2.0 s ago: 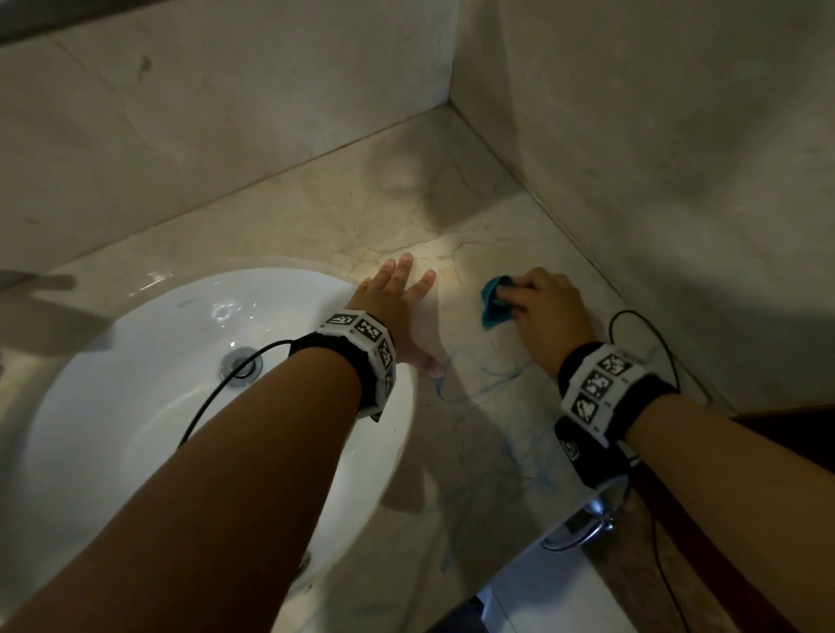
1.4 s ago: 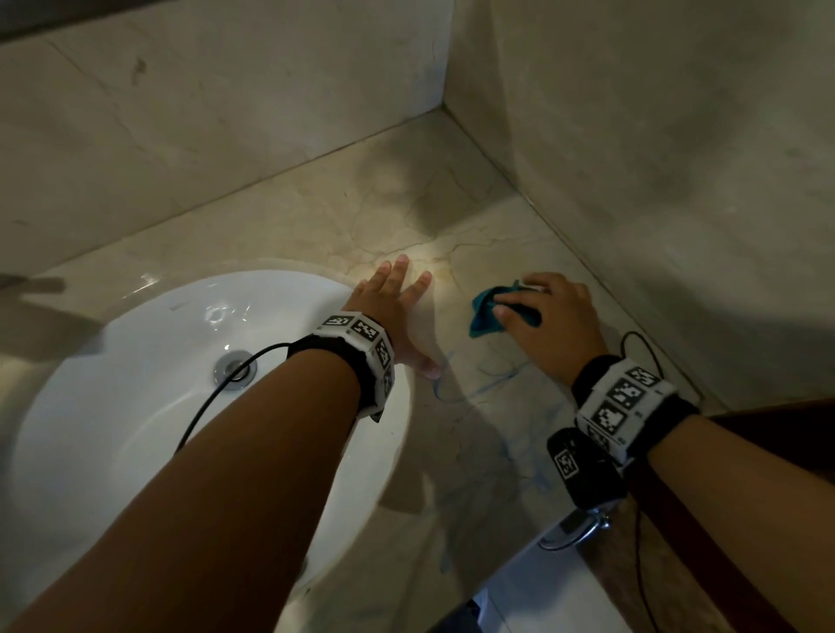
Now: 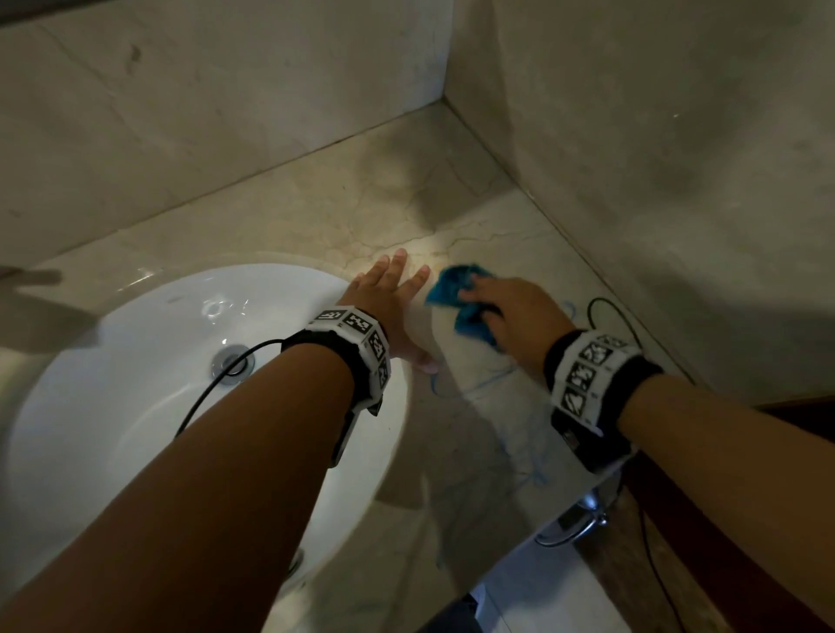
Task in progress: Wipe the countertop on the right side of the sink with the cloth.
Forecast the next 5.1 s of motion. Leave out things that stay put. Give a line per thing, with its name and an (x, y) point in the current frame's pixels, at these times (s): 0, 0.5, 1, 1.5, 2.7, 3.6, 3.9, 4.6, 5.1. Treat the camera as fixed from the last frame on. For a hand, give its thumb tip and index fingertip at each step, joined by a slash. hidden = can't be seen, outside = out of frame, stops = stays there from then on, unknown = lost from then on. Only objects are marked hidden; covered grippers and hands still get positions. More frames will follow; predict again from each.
teal cleaning cloth: (465, 300) (525, 283) (551, 285) (548, 297) (442, 319) (515, 295) (516, 311) (463, 352) (452, 368)
right hand: (486, 316)/(463, 296) (541, 302)/(520, 281) (566, 305)/(550, 280) (567, 316)/(548, 293) (451, 342)/(435, 310) (526, 317)/(525, 300) (533, 332)/(516, 305) (486, 374)/(456, 344) (478, 385)/(447, 357)

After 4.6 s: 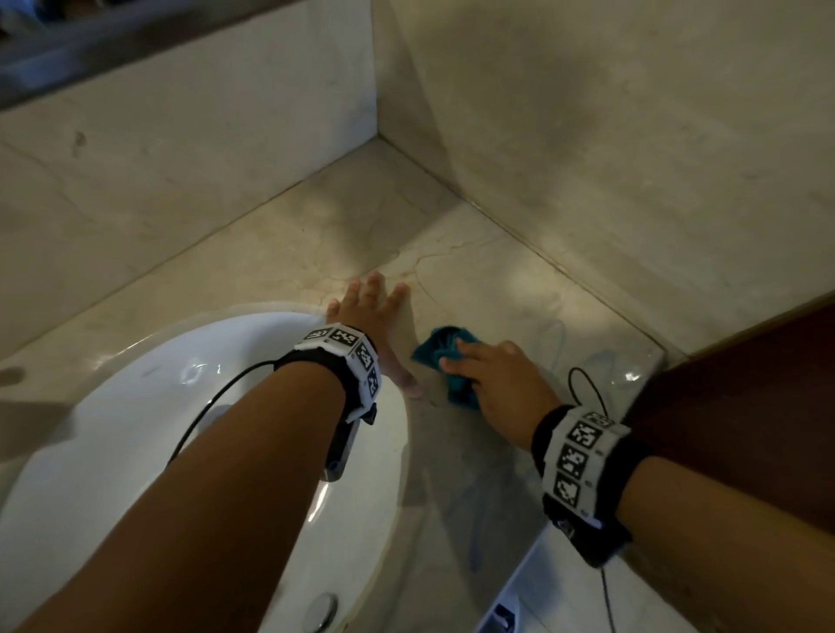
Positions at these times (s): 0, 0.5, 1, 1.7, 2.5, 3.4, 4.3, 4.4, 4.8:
teal cleaning cloth: (450, 360) (444, 377) (495, 330) (513, 339) (549, 309) (562, 315) (511, 366) (516, 333) (513, 388)
left hand: (415, 392)/(404, 282) (415, 392)/(401, 286) (445, 430)/(441, 312) (446, 425)/(444, 311) (440, 428)/(447, 314) (446, 431)/(446, 309) (450, 432)/(446, 309) (451, 435)/(445, 311) (466, 440)/(465, 322)
right hand: (476, 376)/(442, 354) (471, 387)/(436, 368) (509, 351)/(490, 325) (532, 347)/(511, 325) (560, 320)/(549, 295) (577, 317)/(568, 301) (522, 355)/(502, 339) (529, 327)/(514, 311) (526, 383)/(504, 366)

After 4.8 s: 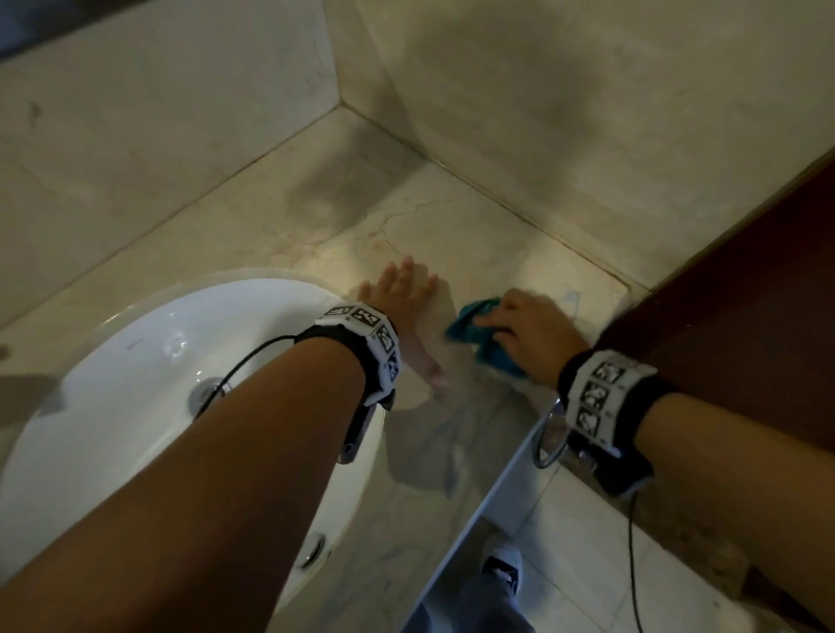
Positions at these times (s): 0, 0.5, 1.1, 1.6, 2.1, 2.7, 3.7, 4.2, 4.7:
teal cleaning cloth: (483, 333) (516, 326) (529, 320) (534, 332) (531, 337) (534, 328) (517, 314) (484, 325) (507, 314)
left hand: (439, 383)/(434, 275) (455, 373)/(448, 282) (457, 376)/(451, 283) (457, 372)/(450, 277) (456, 374)/(451, 279) (457, 373)/(451, 278) (455, 370)/(449, 276) (429, 429)/(438, 311) (432, 433)/(435, 309)
right hand: (495, 326)/(473, 313) (532, 323)/(510, 310) (545, 320)/(524, 304) (553, 337)/(532, 318) (549, 342)/(530, 323) (556, 340)/(536, 319) (535, 325)/(519, 302) (499, 335)/(481, 314) (524, 321)/(508, 299)

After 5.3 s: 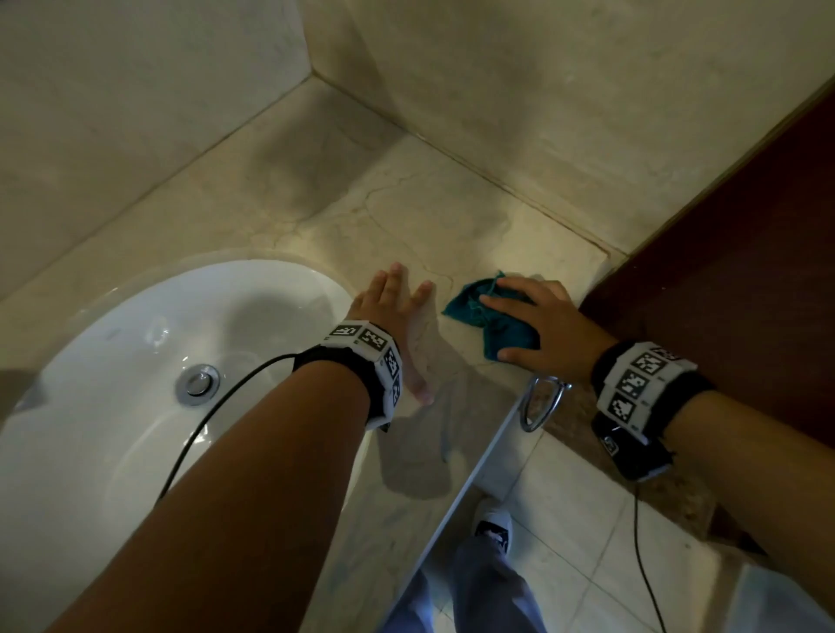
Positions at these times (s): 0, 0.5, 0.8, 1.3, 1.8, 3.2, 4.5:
teal cleaning cloth: (492, 315) (482, 306) (538, 248) (517, 293) (475, 341) (465, 342) (438, 399)
left hand: (426, 401)/(428, 280) (426, 401)/(428, 279) (426, 398)/(426, 276) (426, 401)/(427, 272) (444, 397)/(399, 345) (454, 511)/(361, 442) (461, 510)/(365, 435)
right hand: (495, 353)/(485, 300) (509, 323)/(489, 302) (556, 267)/(540, 245) (550, 306)/(520, 285) (506, 346)/(474, 322) (488, 361)/(467, 326) (449, 412)/(431, 392)

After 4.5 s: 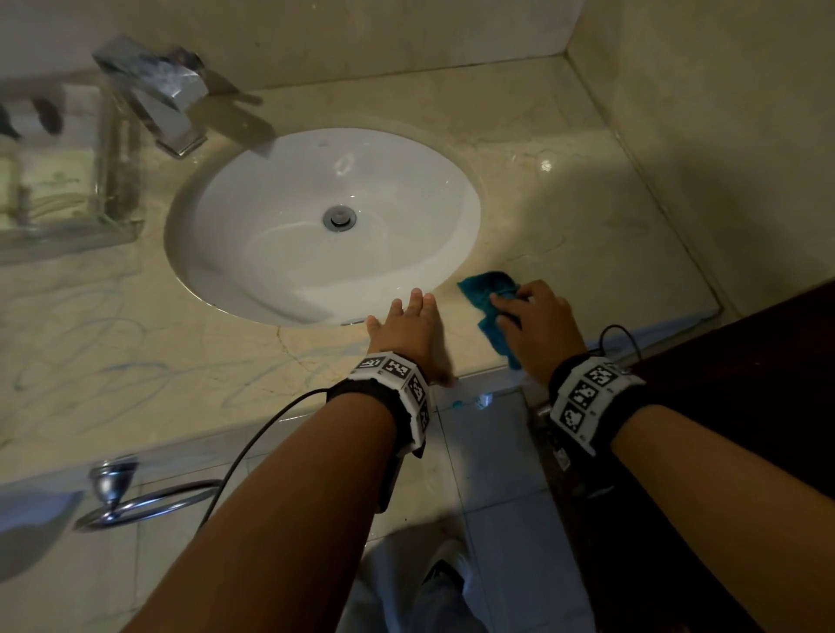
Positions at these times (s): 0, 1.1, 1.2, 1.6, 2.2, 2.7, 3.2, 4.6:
teal cleaning cloth: (493, 304) (489, 301) (453, 318) (468, 295) (379, 321) (390, 318) (375, 326) (322, 352)
left hand: (455, 381)/(427, 289) (453, 380)/(426, 291) (452, 377)/(426, 293) (315, 398)/(283, 316) (288, 419)/(278, 328) stops
right hand: (495, 316)/(491, 298) (503, 325)/(489, 304) (465, 343)/(451, 322) (476, 328)/(473, 298) (401, 345)/(382, 318) (405, 343)/(388, 318) (370, 350)/(380, 329) (347, 366)/(332, 344)

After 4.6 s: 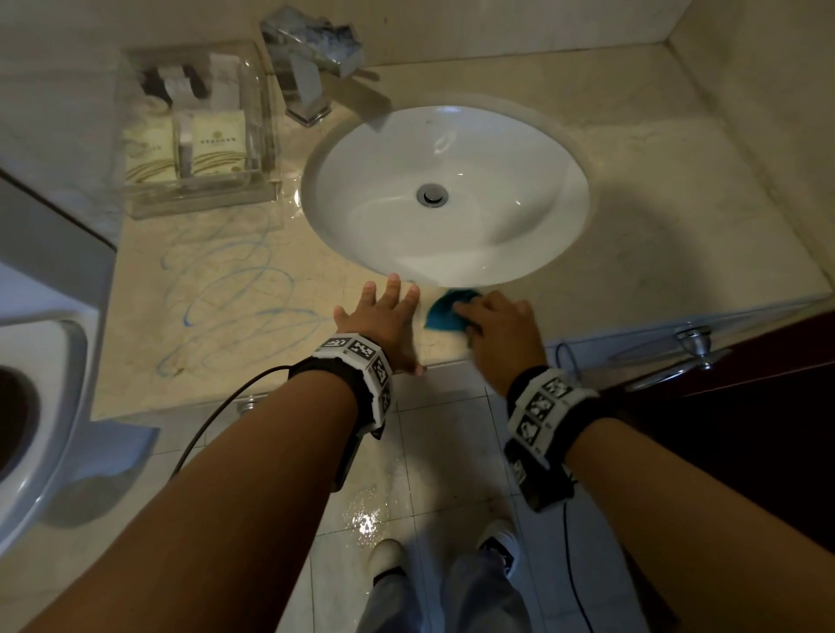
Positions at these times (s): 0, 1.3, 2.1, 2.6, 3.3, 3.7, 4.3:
teal cleaning cloth: (451, 311) (497, 299) (532, 313) (544, 296) (403, 324) (402, 308) (448, 326)
left hand: (423, 373)/(414, 284) (420, 373)/(417, 283) (486, 357)/(464, 282) (485, 358)/(465, 282) (380, 368)/(343, 299) (375, 369)/(345, 298) (412, 338)/(382, 270)
right hand: (477, 325)/(459, 305) (521, 313)/(504, 291) (554, 320)/(533, 306) (564, 311)/(547, 290) (425, 333)/(403, 315) (421, 321)/(406, 303) (451, 318)/(427, 292)

